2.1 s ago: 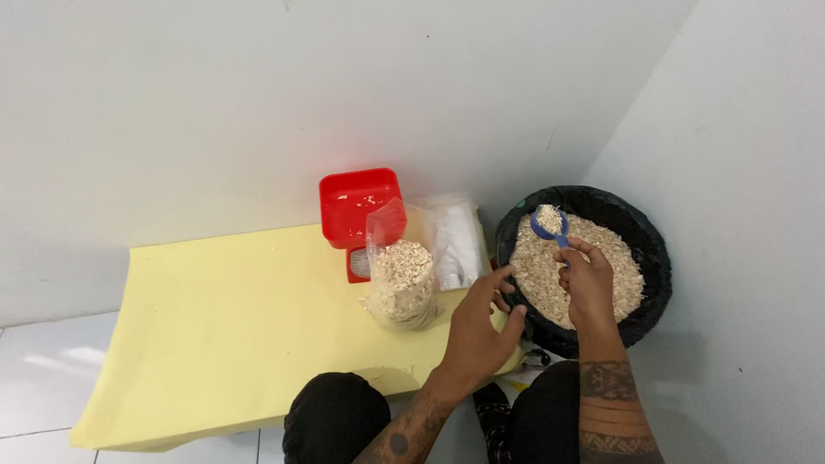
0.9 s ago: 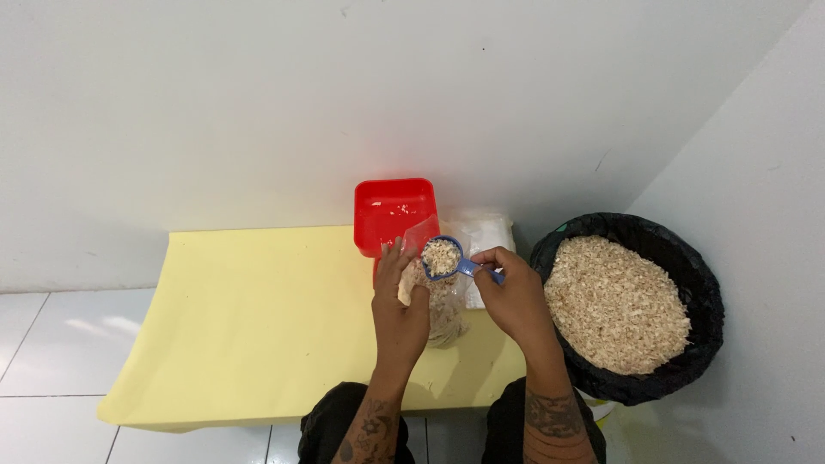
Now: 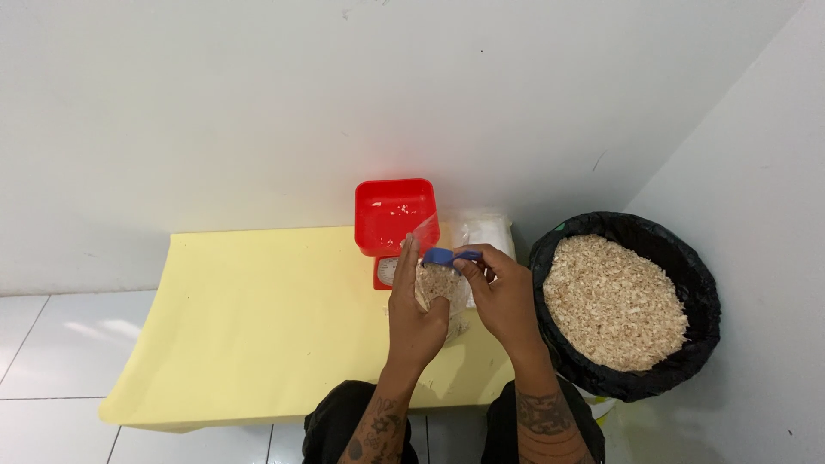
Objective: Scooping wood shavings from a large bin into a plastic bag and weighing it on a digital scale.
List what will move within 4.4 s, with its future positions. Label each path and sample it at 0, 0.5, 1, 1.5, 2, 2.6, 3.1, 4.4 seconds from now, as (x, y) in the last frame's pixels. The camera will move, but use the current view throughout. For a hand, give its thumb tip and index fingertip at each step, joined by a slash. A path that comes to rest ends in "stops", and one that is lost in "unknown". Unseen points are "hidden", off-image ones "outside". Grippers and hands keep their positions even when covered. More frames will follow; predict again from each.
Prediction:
blue plastic measuring scoop: (446, 256) (438, 268) (439, 284) (446, 278) (431, 278) (440, 266) (450, 258) (457, 259)
left hand: (435, 307)/(415, 240) (435, 307)/(415, 240) (431, 303)/(411, 237) (434, 306)/(414, 239) (434, 305)/(414, 239) (435, 304)/(413, 239) (434, 301)/(412, 240) (447, 289)/(415, 242)
right hand: (459, 258)/(450, 252) (452, 267)/(444, 265) (453, 274)/(445, 278) (463, 262)/(457, 262) (443, 282)/(437, 281) (455, 264)/(449, 262) (475, 252)/(470, 247) (498, 248)/(496, 239)

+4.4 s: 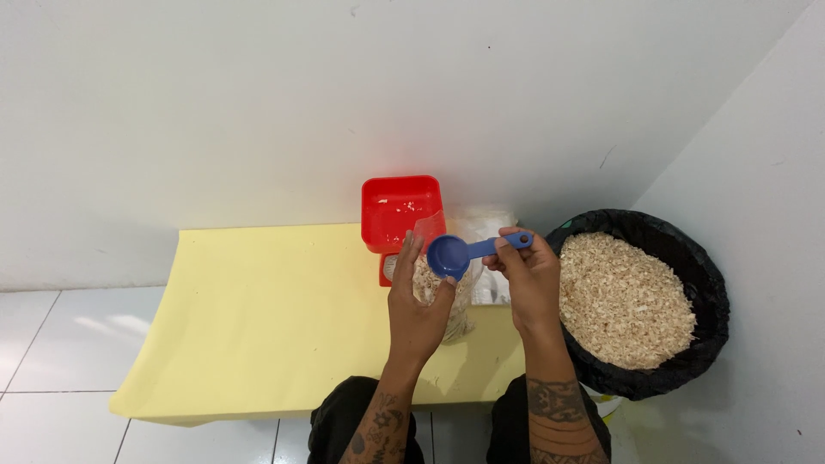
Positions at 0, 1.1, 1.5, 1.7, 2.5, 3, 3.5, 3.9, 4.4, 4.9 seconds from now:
blue plastic measuring scoop: (462, 254) (460, 254) (495, 233) (526, 226) (575, 230) (615, 278) (606, 287) (608, 276) (586, 286) (592, 289)
left hand: (451, 283)/(419, 236) (453, 281)/(415, 234) (470, 317)/(448, 284) (515, 339)/(511, 307) (543, 348)/(547, 326) (559, 324)/(531, 292) (556, 313)/(545, 279) (548, 320)/(538, 284) stops
right hand: (502, 242)/(501, 234) (489, 247)/(489, 240) (548, 239)/(548, 234) (576, 240)/(575, 240) (628, 250)/(623, 245) (645, 277)/(638, 269) (621, 295)/(617, 290) (616, 292)/(615, 283) (600, 299)/(596, 294) (605, 302)/(600, 299)

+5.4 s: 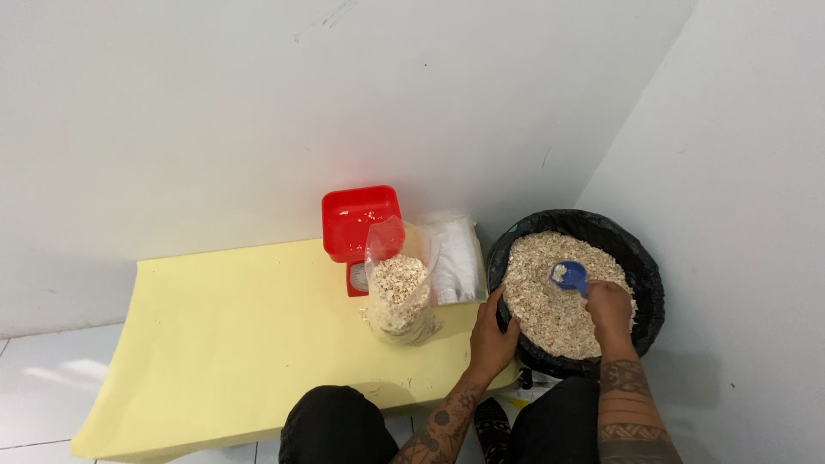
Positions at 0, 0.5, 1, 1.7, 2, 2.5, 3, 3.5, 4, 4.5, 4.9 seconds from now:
blue plastic measuring scoop: (571, 277) (586, 266) (574, 259) (546, 277) (555, 280) (573, 267) (577, 258) (579, 258) (544, 271) (575, 264) (570, 263)
right hand: (596, 289)/(590, 283) (603, 285)/(603, 280) (594, 278)/(603, 270) (555, 291)/(552, 283) (572, 291)/(567, 286) (592, 285)/(592, 277) (595, 274)/(595, 267) (587, 278)/(591, 268) (553, 285)/(551, 276) (591, 276)/(592, 270) (588, 279)/(586, 271)

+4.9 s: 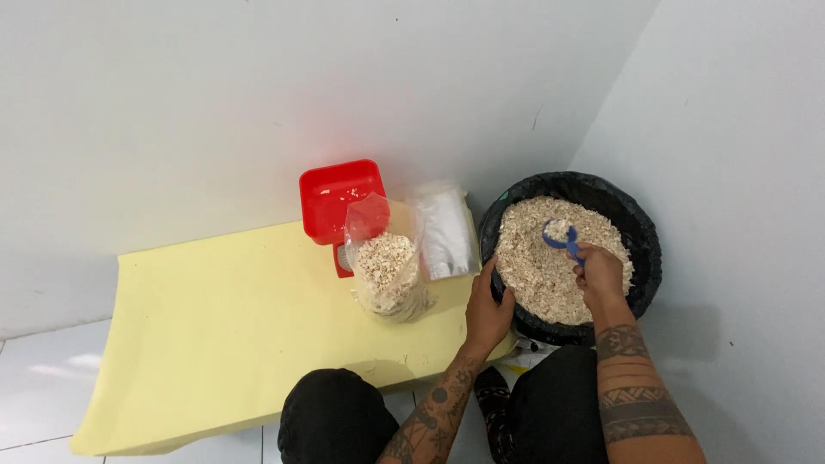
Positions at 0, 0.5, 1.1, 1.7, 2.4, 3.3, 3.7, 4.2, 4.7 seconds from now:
blue plastic measuring scoop: (562, 237) (562, 238) (563, 238) (557, 223) (484, 205) (395, 248) (384, 251) (381, 257) (375, 256)
left hand: (507, 288)/(494, 254) (507, 288)/(494, 255) (505, 290)/(501, 268) (485, 293)/(486, 265) (360, 281)/(360, 240) (375, 292)/(354, 233) stops
right hand: (581, 252)/(579, 245) (583, 253)/(581, 245) (580, 254)/(581, 248) (580, 246)/(574, 234) (517, 225)/(510, 213) (422, 251)/(412, 243) (396, 265)/(394, 252) (396, 270)/(394, 264) (393, 262)/(386, 255)

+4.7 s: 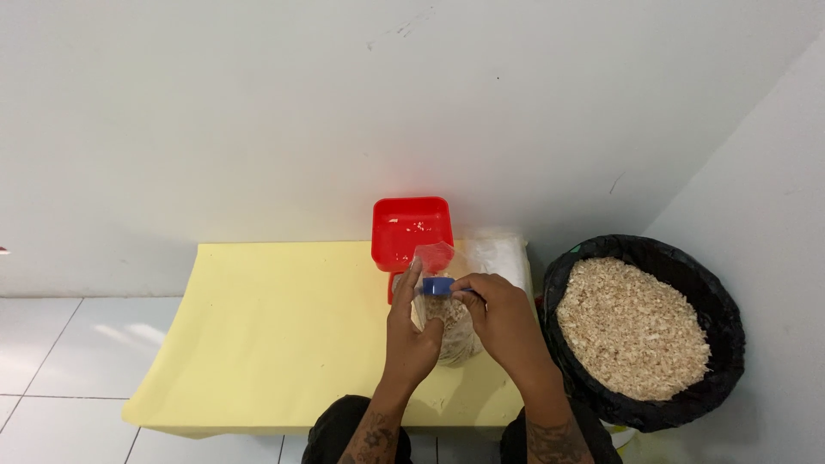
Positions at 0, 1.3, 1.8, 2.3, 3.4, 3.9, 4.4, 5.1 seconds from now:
blue plastic measuring scoop: (442, 287) (445, 281) (494, 247) (575, 241) (630, 280) (624, 291) (615, 296) (594, 310)
left hand: (433, 324)/(421, 263) (428, 314)/(412, 265) (459, 340)/(429, 305) (543, 387)/(545, 358) (559, 329)/(552, 309) (556, 336)/(548, 308) stops
right hand: (460, 296)/(454, 288) (462, 296)/(459, 287) (550, 254)/(544, 248) (634, 266)/(626, 258) (654, 305)/(648, 301) (641, 310)/(638, 300) (617, 316)/(619, 310) (609, 334)/(601, 324)

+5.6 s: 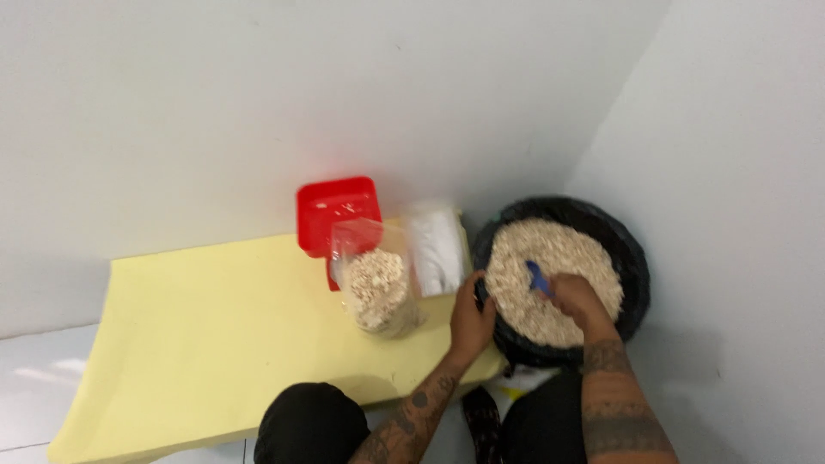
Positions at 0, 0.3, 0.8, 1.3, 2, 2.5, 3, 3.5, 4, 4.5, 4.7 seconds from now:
blue plastic measuring scoop: (538, 277) (543, 268) (566, 256) (562, 255) (548, 259) (532, 240) (488, 239) (397, 214) (388, 268) (379, 270) (375, 271)
left hand: (491, 298)/(482, 271) (487, 303)/(478, 275) (494, 298)/(485, 271) (494, 299)/(485, 274) (494, 306)/(482, 275) (494, 313)/(488, 270) (353, 288)/(346, 280) (359, 282)/(359, 272) (357, 309)/(340, 259) (371, 317)/(350, 257) (369, 316)/(347, 256)
right hand: (552, 282)/(544, 291) (560, 277)/(553, 273) (586, 273)/(590, 265) (582, 271)/(581, 264) (572, 273)/(567, 267) (555, 259)/(550, 253) (513, 260)/(510, 250) (433, 230)/(424, 219) (419, 274)/(410, 266) (399, 284)/(389, 265) (392, 279)/(386, 266)

